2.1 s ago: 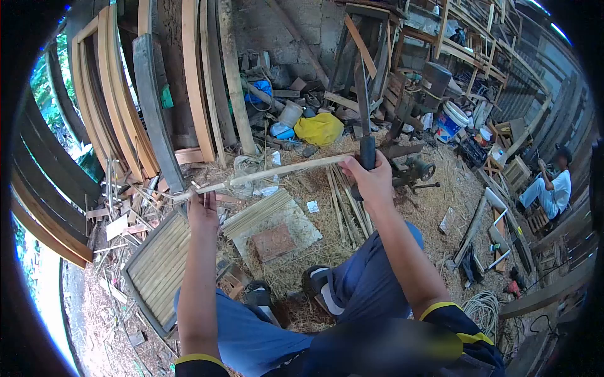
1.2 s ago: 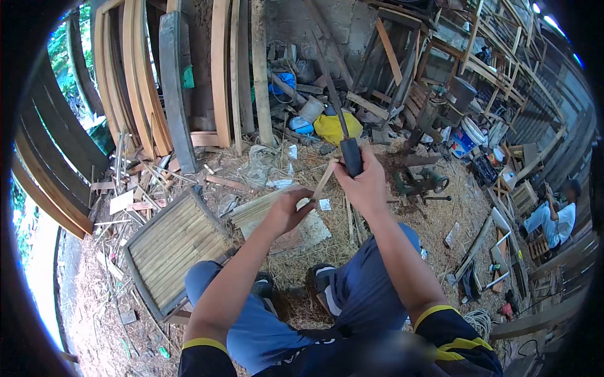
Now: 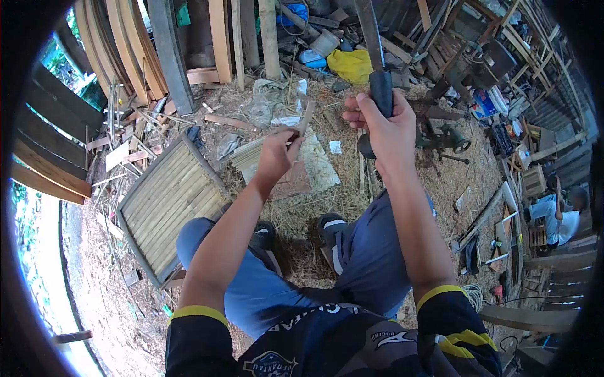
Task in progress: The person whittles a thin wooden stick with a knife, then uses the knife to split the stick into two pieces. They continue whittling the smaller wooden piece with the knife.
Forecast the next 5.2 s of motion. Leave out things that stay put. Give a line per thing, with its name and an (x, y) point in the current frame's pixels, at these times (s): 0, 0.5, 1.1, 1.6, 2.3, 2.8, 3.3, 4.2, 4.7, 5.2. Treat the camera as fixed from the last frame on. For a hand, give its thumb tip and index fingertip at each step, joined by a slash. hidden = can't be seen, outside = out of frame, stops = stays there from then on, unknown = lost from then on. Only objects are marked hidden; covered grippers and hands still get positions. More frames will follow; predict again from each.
long knife with black handle: (376, 57) (365, 56) (309, 86) (307, 88) (302, 89) (285, 107) (290, 104) (282, 109) (284, 102) (282, 90)
thin bamboo stick: (301, 130) (296, 124) (299, 133) (303, 136) (302, 137) (292, 147) (293, 148) (290, 153) (290, 144) (288, 138)
left hand: (302, 138)/(297, 136) (295, 135)/(291, 132) (300, 141)/(295, 140) (301, 146)/(300, 142) (299, 148)/(299, 143) (293, 158)/(295, 153) (295, 158)/(294, 155) (294, 164)/(291, 162) (288, 155)/(290, 151) (287, 150)/(287, 145)
right hand: (362, 94)/(363, 95) (363, 102)/(356, 107) (321, 122)/(322, 138) (319, 123)/(323, 141) (314, 127)/(319, 141) (295, 148)/(311, 151) (303, 144)/(308, 154) (296, 153)/(310, 155) (297, 146)/(307, 153) (293, 136)/(304, 147)

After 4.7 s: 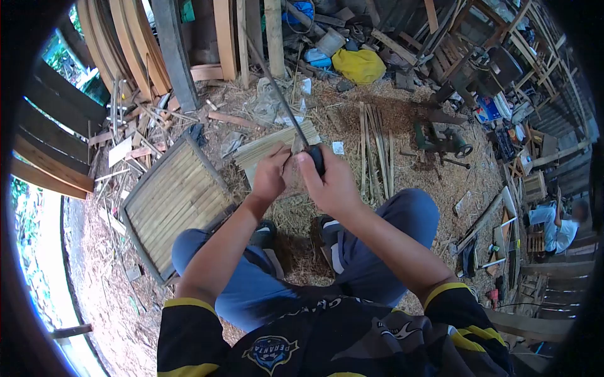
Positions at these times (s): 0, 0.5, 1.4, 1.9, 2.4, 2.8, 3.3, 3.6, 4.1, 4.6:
long knife with black handle: (290, 113) (288, 102) (296, 110) (294, 116) (295, 120) (293, 124) (303, 122) (294, 124) (286, 126) (278, 135)
thin bamboo stick: (294, 151) (292, 145) (297, 150) (296, 153) (299, 156) (297, 158) (308, 153) (301, 153) (291, 153) (287, 150)
left hand: (292, 161)/(294, 158) (291, 157)/(292, 153) (294, 163)/(295, 160) (293, 164)/(293, 162) (296, 171)/(299, 168) (294, 171)/(294, 172) (292, 166)/(291, 149) (243, 126)/(241, 122) (221, 115)/(220, 118) (235, 122)/(236, 120)
right hand: (301, 158)/(311, 163) (298, 149)/(308, 158) (306, 159)/(313, 168) (305, 162)/(313, 172) (308, 167)/(315, 177) (305, 167)/(312, 178) (314, 162)/(318, 176) (306, 164)/(313, 177) (298, 162)/(305, 173) (289, 167)/(298, 177)

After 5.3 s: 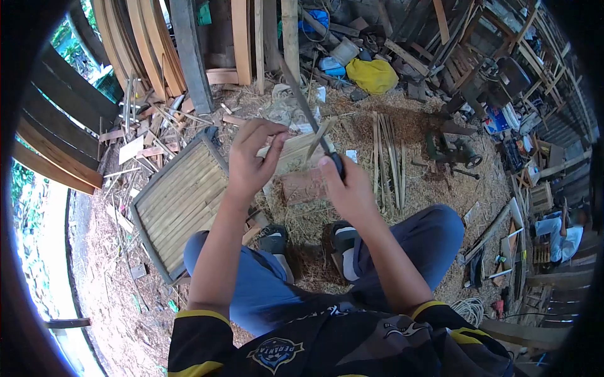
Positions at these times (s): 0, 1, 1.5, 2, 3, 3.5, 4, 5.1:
long knife with black handle: (313, 124) (303, 145) (303, 164) (306, 155) (311, 157) (314, 155) (307, 174) (303, 154)
thin bamboo stick: (316, 143) (309, 146) (298, 166) (305, 157) (320, 168) (324, 160) (315, 163) (313, 147)
left hand: (282, 135)/(283, 130) (268, 127)/(267, 120) (300, 157)/(299, 146) (303, 156)/(303, 145) (257, 133)/(261, 127) (255, 130)/(259, 125) (292, 150)/(293, 140) (271, 139)/(268, 121)
right hand: (323, 160)/(329, 172) (309, 170)/(317, 180) (305, 186)/(311, 188) (310, 184)/(317, 182) (318, 190)/(323, 195) (316, 187)/(322, 195) (310, 195)/(318, 201) (305, 180)/(311, 182)

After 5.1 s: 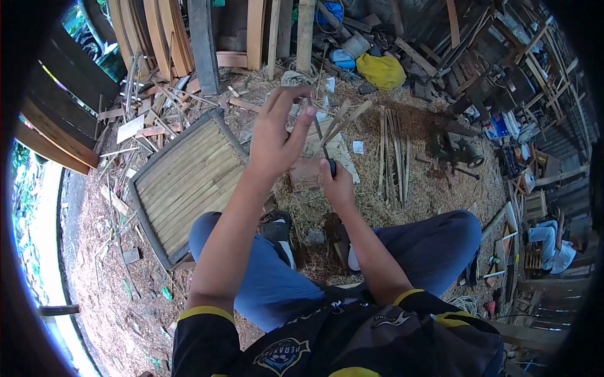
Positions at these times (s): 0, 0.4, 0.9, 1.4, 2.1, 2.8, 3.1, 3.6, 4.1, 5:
long knife with black handle: (321, 137) (316, 146) (307, 150) (309, 143) (314, 139) (311, 154) (309, 156) (310, 159) (313, 168) (339, 172)
thin bamboo stick: (332, 130) (322, 129) (311, 138) (324, 129) (328, 135) (315, 134) (313, 132) (317, 140) (289, 202) (289, 202)
left hand: (312, 108)/(309, 91) (314, 115)/(308, 96) (301, 120)/(299, 112) (299, 103)/(288, 94) (302, 103)/(287, 87) (317, 118)/(295, 90) (310, 119)/(298, 98) (302, 102)/(294, 88) (293, 92)/(307, 84) (315, 139)/(302, 146)
right hand: (323, 162)/(326, 165) (317, 168)/(323, 172) (312, 173)/(319, 179) (315, 169)/(322, 174) (318, 165)/(323, 171) (313, 171)/(319, 179) (312, 173)/(319, 182) (314, 181)/(321, 184) (314, 185)/(320, 191) (337, 183)/(337, 192)

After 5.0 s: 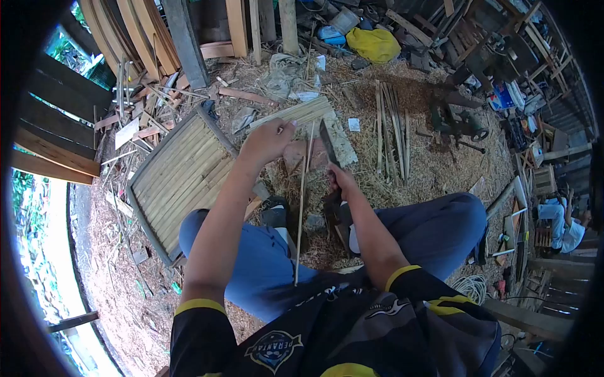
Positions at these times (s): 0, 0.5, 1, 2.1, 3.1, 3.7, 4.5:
long knife with black handle: (331, 154) (353, 144) (345, 149) (330, 149) (320, 134) (338, 134) (364, 142)
thin bamboo stick: (300, 212) (301, 216) (288, 161) (265, 137) (243, 132) (255, 117) (275, 103)
thin bamboo sliver: (311, 148) (311, 148) (311, 148) (311, 148) (321, 121) (353, 124) (376, 149)
left hand: (293, 124)/(283, 132) (310, 198)/(298, 206) (295, 150)/(299, 153) (262, 138)/(266, 134) (242, 137)/(245, 132) (253, 130)/(256, 125) (277, 116)/(274, 109)
right hand: (329, 165)/(330, 174) (349, 153)/(351, 164) (334, 167)/(337, 170) (312, 161)/(325, 163) (317, 123)/(320, 126) (337, 122)/(341, 127) (377, 137)/(373, 136)

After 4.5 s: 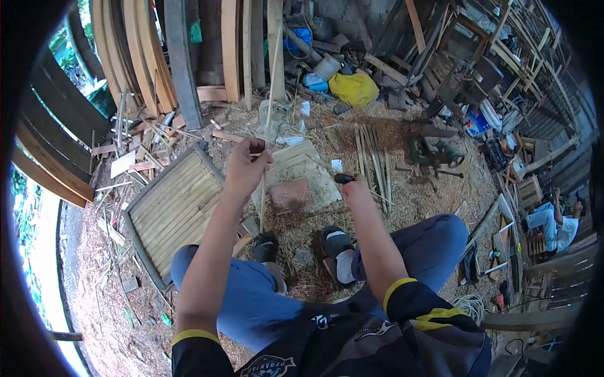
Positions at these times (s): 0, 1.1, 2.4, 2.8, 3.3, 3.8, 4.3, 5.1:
long knife with black handle: (345, 179) (295, 198) (249, 211) (234, 220) (227, 218) (204, 235) (203, 252) (184, 280)
thin bamboo stick: (266, 141) (170, 162) (164, 157) (150, 190) (165, 224) (172, 273) (173, 317) (173, 360)
thin bamboo sliver: (357, 184) (350, 195) stops
left hand: (268, 152)/(265, 146) (180, 174)/(176, 169) (120, 149)/(114, 126) (91, 165)/(108, 137) (82, 197)/(121, 190) (103, 280)/(122, 262) (110, 348)/(145, 325) outside/(183, 355)
right hand: (357, 174)/(354, 173) (286, 235)/(294, 231) (261, 257)/(263, 248) (253, 263)/(254, 263) (254, 263)/(251, 263) (246, 280)/(244, 271) (244, 288)/(244, 285) (233, 301)/(246, 298)

